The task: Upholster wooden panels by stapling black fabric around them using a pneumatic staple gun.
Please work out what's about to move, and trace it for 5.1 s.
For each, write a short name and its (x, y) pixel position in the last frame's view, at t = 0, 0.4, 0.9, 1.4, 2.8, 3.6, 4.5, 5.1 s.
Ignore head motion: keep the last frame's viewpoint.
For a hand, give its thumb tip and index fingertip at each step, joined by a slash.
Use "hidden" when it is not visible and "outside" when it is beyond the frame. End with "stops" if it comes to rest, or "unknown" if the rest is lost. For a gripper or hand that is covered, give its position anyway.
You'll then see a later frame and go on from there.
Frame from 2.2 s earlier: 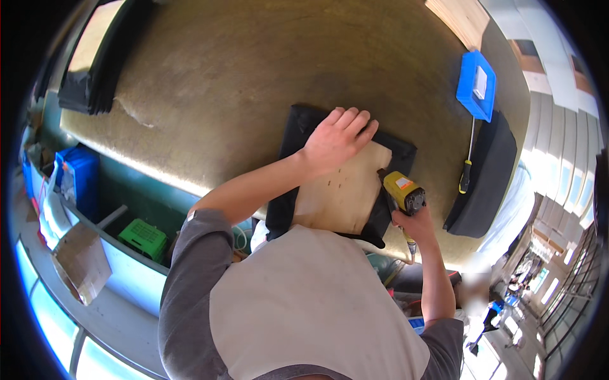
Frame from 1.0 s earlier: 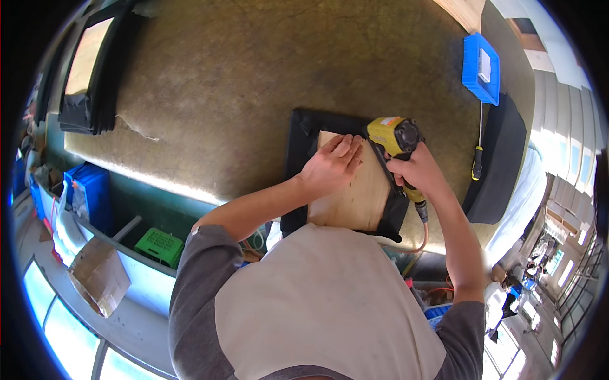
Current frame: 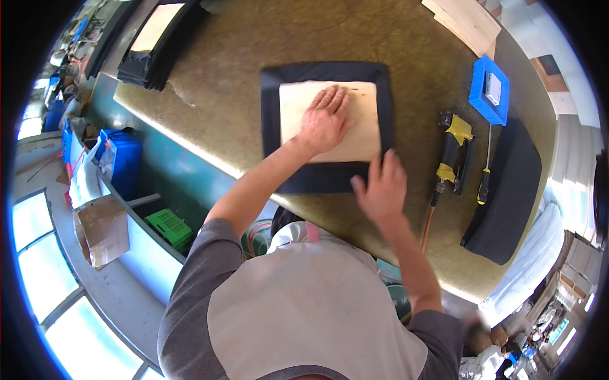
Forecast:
yellow pneumatic staple gun: (453, 150) (453, 150) (453, 150) (453, 150) (414, 155) (402, 118) (402, 118) (378, 137)
wooden panel wrapped in black fabric: (327, 125) (329, 157) (329, 162) (330, 162) (328, 173) stops
left hand: (347, 125)/(347, 101) (347, 184)/(360, 178) (359, 105)/(365, 86) (374, 116)/(376, 115) (378, 159)/(384, 145) (280, 141)/(279, 132) (289, 170)/(288, 146) (294, 160)/(294, 150)
right hand: (354, 182)/(376, 156) (390, 141)/(393, 135) (385, 114)/(387, 111) (378, 137)/(376, 123) (407, 170)/(406, 166) (296, 120)/(292, 112) (349, 155)/(349, 141) (376, 149)/(377, 138)

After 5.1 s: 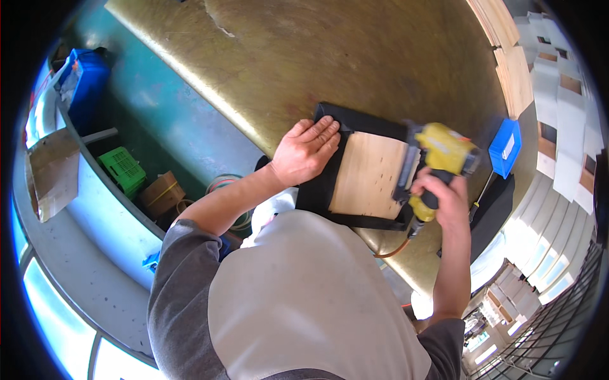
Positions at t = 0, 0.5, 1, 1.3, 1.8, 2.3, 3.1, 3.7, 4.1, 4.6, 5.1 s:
yellow pneumatic staple gun: (436, 166) (380, 148) (365, 140) (414, 187) (414, 195) (433, 172) (405, 157) (423, 233) (425, 215) (405, 213) (405, 215)
wooden panel wrapped in black fabric: (364, 171) (352, 170) (360, 176) (374, 176) (388, 175) (385, 170) (383, 178) (403, 175) (382, 162) (366, 153) (365, 157)
left hand: (330, 145)/(335, 135) (330, 158)/(338, 141) (330, 157)/(337, 141) (348, 147)/(363, 128) (372, 144)/(378, 138) (368, 168)/(379, 144) (363, 167)/(371, 152) (338, 153)/(350, 116) (383, 185)/(381, 144) (383, 177)/(385, 149) (356, 156)/(358, 127)
right hand: (426, 174)/(427, 161) (375, 163)/(373, 156) (363, 155)/(365, 154) (401, 198)/(401, 192) (406, 207)/(406, 202) (417, 180)/(417, 178) (398, 173)/(397, 169) (406, 239)/(407, 240) (412, 222)/(413, 222) (396, 225)/(400, 218) (396, 226)/(396, 219)

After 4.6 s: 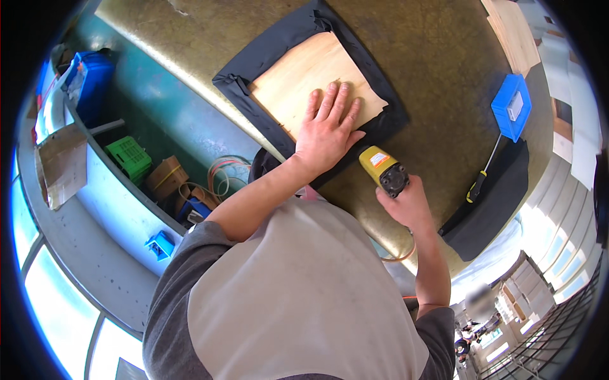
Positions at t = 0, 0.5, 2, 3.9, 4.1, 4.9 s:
yellow pneumatic staple gun: (385, 173) (384, 175) (427, 178) (448, 194) stops
left hand: (360, 135)/(358, 102) (321, 109)/(315, 76) (278, 77)/(258, 48) outside (330, 119)/(330, 124) (468, 201)/(459, 189)
right hand: (378, 189)/(383, 181) (375, 190)/(377, 183) (401, 188)/(427, 174) (439, 191)/(444, 188) (450, 224)/(455, 226) (475, 204)/(474, 208)

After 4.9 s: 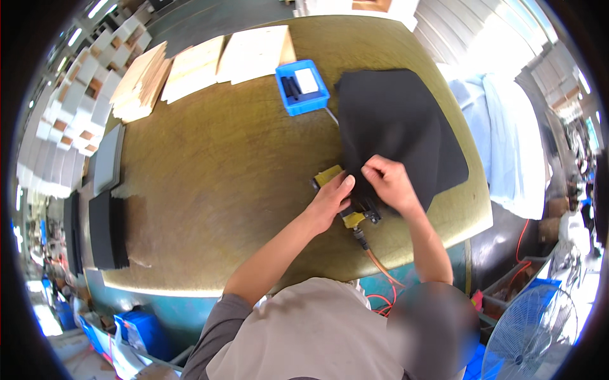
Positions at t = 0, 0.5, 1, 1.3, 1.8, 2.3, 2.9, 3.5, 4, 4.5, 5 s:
black fabric sheet: (390, 133) (248, 207) (231, 194) (222, 200) (234, 197) (242, 199) (233, 166) (248, 187) (255, 192) (251, 193) (251, 194)
left hand: (352, 181)/(353, 179) (214, 253)/(222, 253) (220, 265)/(226, 269) (224, 266)/(228, 268) (225, 267)/(229, 268) (223, 270)/(227, 272) (198, 231)/(202, 233) (220, 262)/(213, 261) (283, 255)/(279, 237) (248, 236)/(257, 216) (228, 272)/(231, 262)
right hand: (367, 169)/(371, 171) (253, 222)/(250, 208) (286, 207)/(285, 190) (248, 208)/(226, 197) (267, 224)/(260, 224) (284, 227)/(279, 221) (287, 184)/(281, 185) (315, 234)/(309, 228) (323, 247)/(311, 237) (326, 244)/(313, 236) (327, 243)/(313, 233)

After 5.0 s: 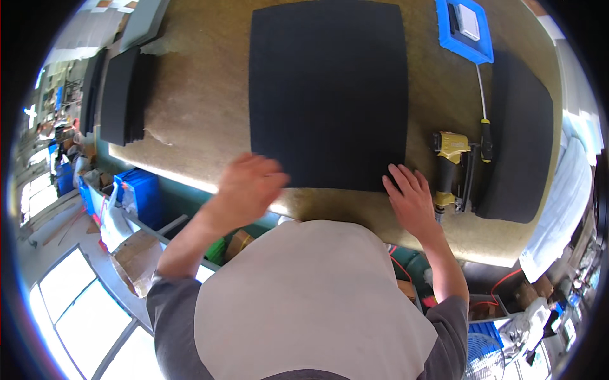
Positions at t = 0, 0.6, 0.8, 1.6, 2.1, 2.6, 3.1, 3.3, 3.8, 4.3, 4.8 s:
black fabric sheet: (328, 95) (330, 99) (330, 99) (330, 99) (330, 99) (330, 99) (330, 99) (330, 99) (335, 102) (331, 110) (332, 108)
light plywood panel: outside outside outside outside (342, 81) (331, 93) (336, 91) (335, 92) (333, 95) (332, 106) (333, 104)
left hand: (275, 189)/(285, 179) (379, 214)/(393, 193) (379, 218)/(392, 197) (380, 215)/(393, 195) (384, 212)/(395, 190) (383, 212)/(395, 188) (379, 213)/(391, 194) (379, 214)/(390, 196) (387, 202)/(397, 186) (373, 92)/(371, 74) (374, 84)/(369, 67)
right hand: (395, 197)/(388, 179) outside outside outside (418, 131)/(408, 121) (390, 131)/(380, 126) (386, 129)/(388, 134) (381, 131)/(397, 140) (379, 21)/(376, 11) (384, 66)/(380, 59) (435, 191)/(462, 172)

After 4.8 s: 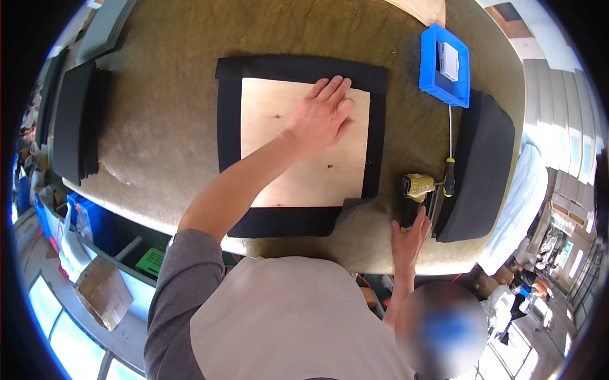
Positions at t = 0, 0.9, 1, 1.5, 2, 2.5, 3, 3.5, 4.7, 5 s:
yellow pneumatic staple gun: (418, 198) (391, 112) (389, 110) (368, 97) (308, 82) (412, 154) (424, 171) (424, 171) (378, 211) (379, 213)
black fabric sheet: (302, 145) (304, 144) (303, 144) (303, 144) (301, 144) (305, 139) (297, 139) (291, 129) (307, 129) (306, 135)
light plywood panel: (304, 142) (305, 143) (303, 145) (302, 146) (293, 147) (304, 143) (302, 143) (300, 132) (307, 129) (308, 132)
left hand: (347, 121)/(344, 104) (341, 119)/(337, 95) (295, 100)/(282, 71) (268, 103)/(259, 86) (267, 102)/(259, 88) (261, 100)/(256, 88) (329, 159)/(343, 145) (345, 187)/(353, 154) (356, 170)/(361, 153) (284, 179)/(293, 146)
right hand: (399, 220)/(425, 202) (383, 124)/(382, 121) (385, 125)/(382, 120) (360, 112)/(361, 112) (302, 102)/(304, 102) (389, 164)/(401, 136) (355, 221)/(354, 216) (350, 183)/(359, 183) (364, 219)/(367, 215) (365, 218)/(367, 215)

